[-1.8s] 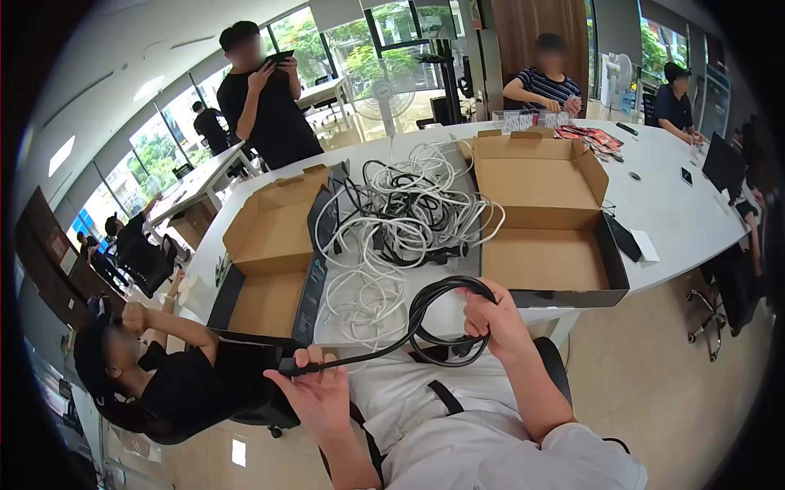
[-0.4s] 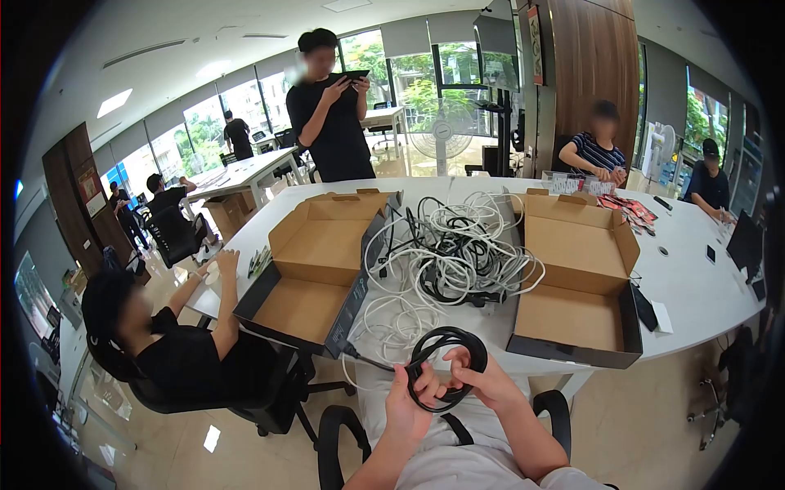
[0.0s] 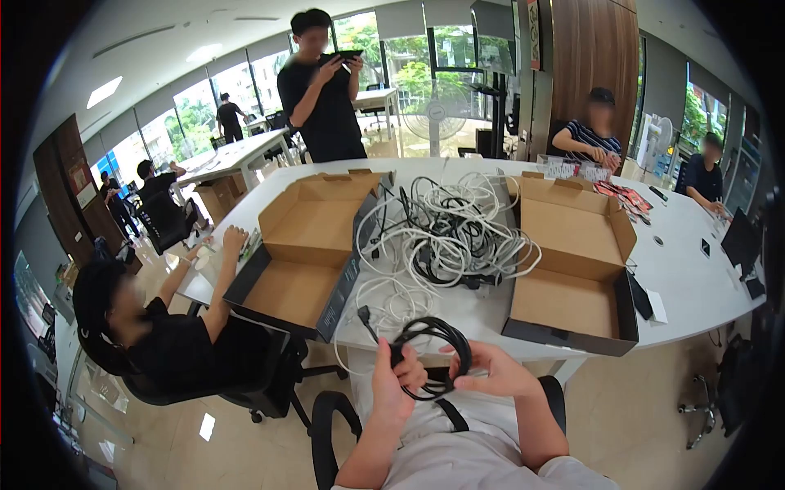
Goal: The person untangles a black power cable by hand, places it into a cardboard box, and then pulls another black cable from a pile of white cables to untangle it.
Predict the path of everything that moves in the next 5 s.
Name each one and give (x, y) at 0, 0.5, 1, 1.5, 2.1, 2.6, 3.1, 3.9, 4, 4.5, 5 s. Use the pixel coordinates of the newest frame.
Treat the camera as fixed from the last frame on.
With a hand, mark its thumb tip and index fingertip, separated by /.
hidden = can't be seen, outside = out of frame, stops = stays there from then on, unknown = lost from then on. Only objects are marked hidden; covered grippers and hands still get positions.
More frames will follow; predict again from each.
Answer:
coiled black power cable: (429, 356) (420, 348) (451, 366) (452, 365) (453, 381) (457, 374) (420, 372) (454, 351) (457, 356) (450, 413) (473, 411)
left hand: (378, 339)/(406, 354) (367, 341)/(393, 349) (402, 352)/(431, 367) (419, 384)/(440, 382) (461, 408)/(451, 404) (468, 406)/(462, 401) (375, 383)/(405, 381) (406, 342)/(433, 362) (407, 345)/(435, 367) (396, 396)/(426, 422) (399, 392)/(454, 415)
right hand: (455, 384)/(445, 353) (477, 392)/(460, 341) (456, 411)/(449, 388) (463, 368)/(458, 365) (445, 369)/(440, 371) (442, 366)/(440, 366) (427, 367)/(429, 367) (472, 350)/(475, 362) (475, 355)/(479, 366) (462, 415)/(458, 418) (491, 414)/(481, 417)

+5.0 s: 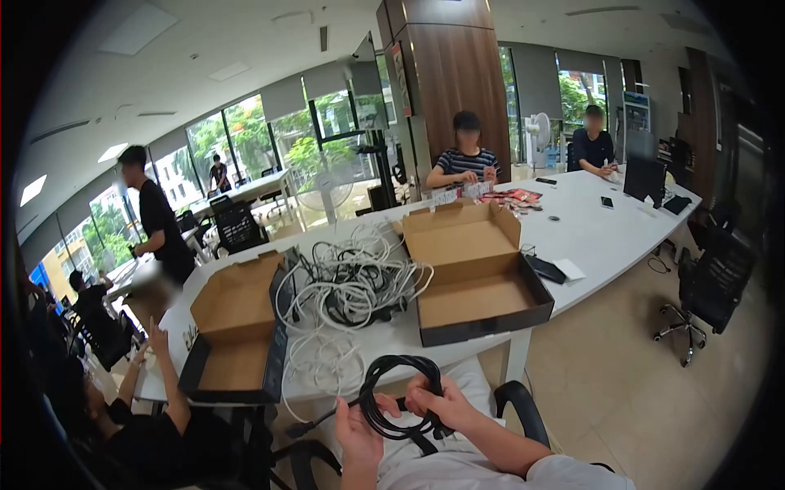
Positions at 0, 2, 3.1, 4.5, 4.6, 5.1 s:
coiled black power cable: (400, 396) (343, 392) (347, 334) (405, 290) (407, 291) (402, 286)
left hand: (332, 398)/(386, 404) (330, 396)/(336, 385) (349, 378)/(339, 356) (405, 315)/(406, 307) (408, 316)/(409, 309) (397, 311)/(400, 309)
right hand: (415, 392)/(411, 400) (360, 372)/(342, 375) (352, 307)/(345, 320) (423, 291)/(423, 293) (419, 288)/(420, 288) (407, 293)/(413, 284)

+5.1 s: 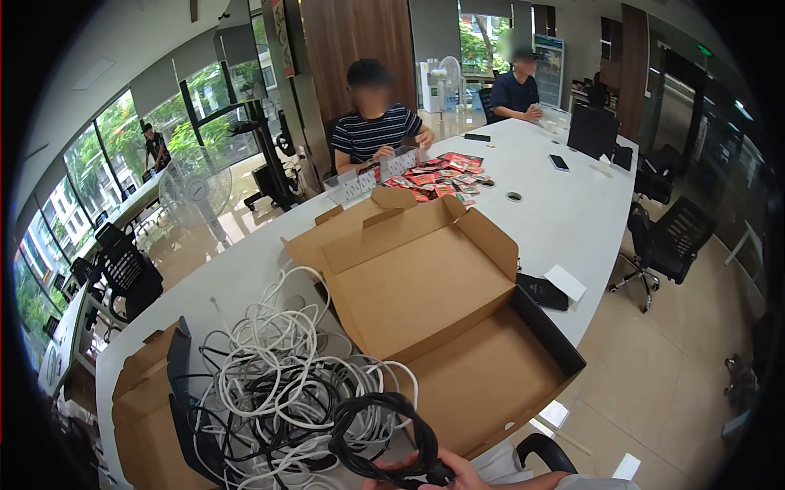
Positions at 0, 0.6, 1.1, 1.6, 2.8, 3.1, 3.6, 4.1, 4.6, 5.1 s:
coiled black power cable: (384, 439) (412, 413) (543, 325) (511, 338) (501, 342) stops
tangled black power cable: (285, 419) (285, 419) (285, 419) (285, 419) (285, 419) (285, 419) (285, 419) (285, 419) (317, 423) (297, 416)
left hand: (399, 485)/(394, 467) (423, 487)/(391, 453) (440, 486)/(442, 479) (426, 482)/(432, 480) outside unknown
right hand: (421, 485)/(415, 455) (437, 467)/(436, 438) (545, 376)/(551, 348) (536, 358)/(530, 339) (579, 481)/(582, 451) outside outside (302, 476)/(299, 474) (374, 483)/(347, 471) (366, 475)/(337, 465)

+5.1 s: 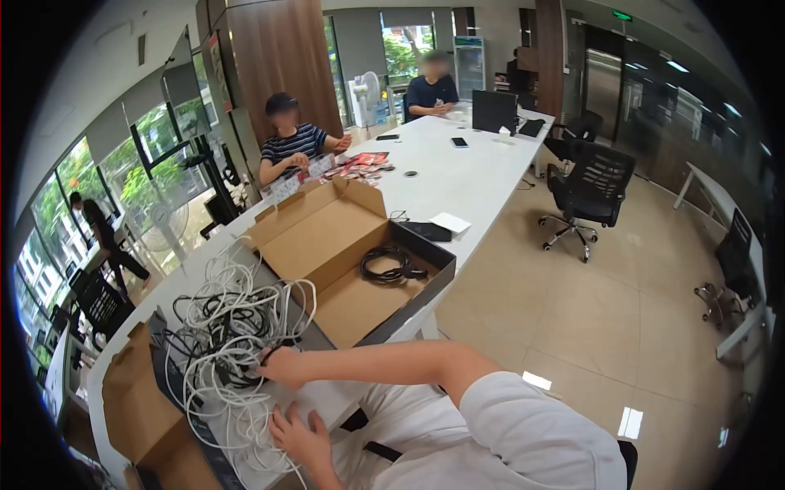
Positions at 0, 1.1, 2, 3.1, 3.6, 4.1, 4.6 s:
right hand: (292, 380)/(268, 370) (289, 394)/(261, 379) (283, 396)/(262, 380) (280, 394)/(262, 380) (275, 394)/(258, 377) (270, 393)/(255, 379) (264, 386)/(253, 378)

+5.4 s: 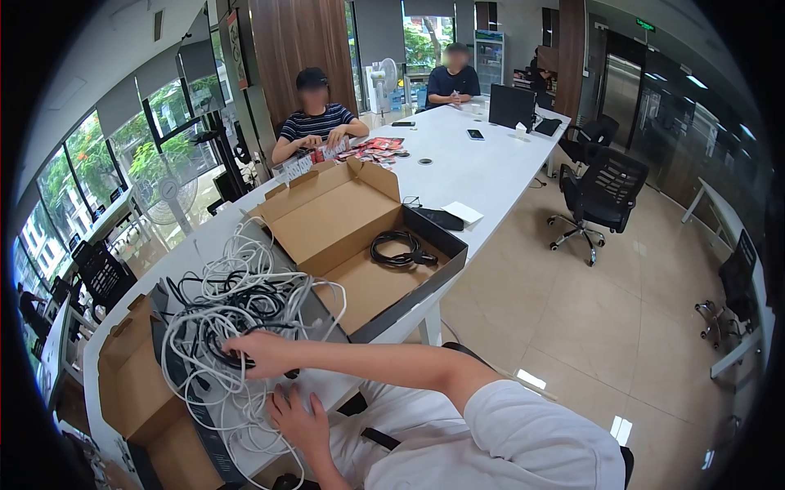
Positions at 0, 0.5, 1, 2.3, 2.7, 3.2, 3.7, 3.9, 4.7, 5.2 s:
tangled black power cable: (242, 333) (247, 352) (258, 354) (247, 332) (222, 314) (196, 247) (162, 239) (198, 281) (219, 187) (417, 96)
left hand: (311, 400)/(293, 389) (312, 400)/(292, 390) (314, 405)/(291, 391) (277, 383)/(256, 368) (269, 397)/(237, 381) (271, 395)/(252, 382) (267, 386)/(249, 373) (263, 385)/(247, 372) (259, 376)/(239, 367) (287, 396)/(260, 382)
right hand: (248, 373)/(228, 350) (286, 393)/(254, 366) (329, 398)/(293, 378) (269, 372)/(264, 358) (233, 305)/(238, 299) (197, 198)/(206, 198) (159, 175)/(166, 184) (173, 245)/(183, 245) (260, 54)/(266, 57) outside/(463, 10)

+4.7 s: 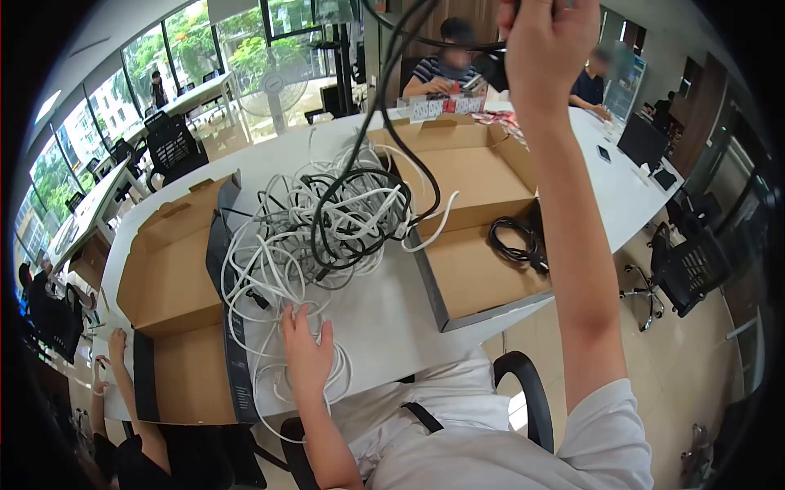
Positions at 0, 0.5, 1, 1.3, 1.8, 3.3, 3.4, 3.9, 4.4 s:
tangled black power cable: (399, 98) (708, 163) (569, 429) (541, 382) (537, 388) (548, 443) (540, 450) (486, 449) (526, 459)
left hand: (325, 327)/(305, 308) (360, 370)/(334, 345) (499, 421)/(464, 369) (462, 377)/(444, 342) (463, 376)/(460, 378) (512, 476)/(491, 377) (506, 489)/(492, 385) outside/(398, 399) (503, 468)/(475, 385)

